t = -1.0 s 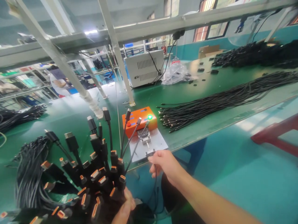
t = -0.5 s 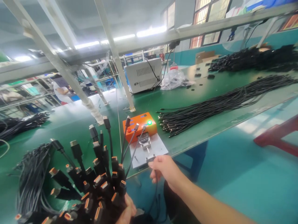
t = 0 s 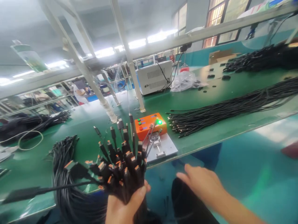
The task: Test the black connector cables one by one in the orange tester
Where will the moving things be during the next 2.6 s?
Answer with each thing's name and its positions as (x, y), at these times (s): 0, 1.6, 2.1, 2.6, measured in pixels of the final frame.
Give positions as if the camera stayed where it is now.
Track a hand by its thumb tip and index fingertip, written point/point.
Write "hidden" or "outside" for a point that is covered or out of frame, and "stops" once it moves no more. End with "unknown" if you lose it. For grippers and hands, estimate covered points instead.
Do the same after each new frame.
right hand: (176, 174)/(184, 181) (160, 159)/(165, 164) (158, 158)/(163, 163) (176, 169)/(184, 179)

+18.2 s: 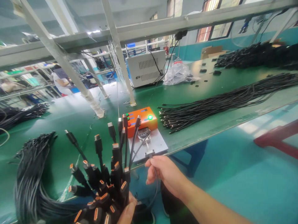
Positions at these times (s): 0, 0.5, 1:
right hand: (151, 159)/(148, 165) (151, 159)/(147, 165) (169, 162)/(180, 175)

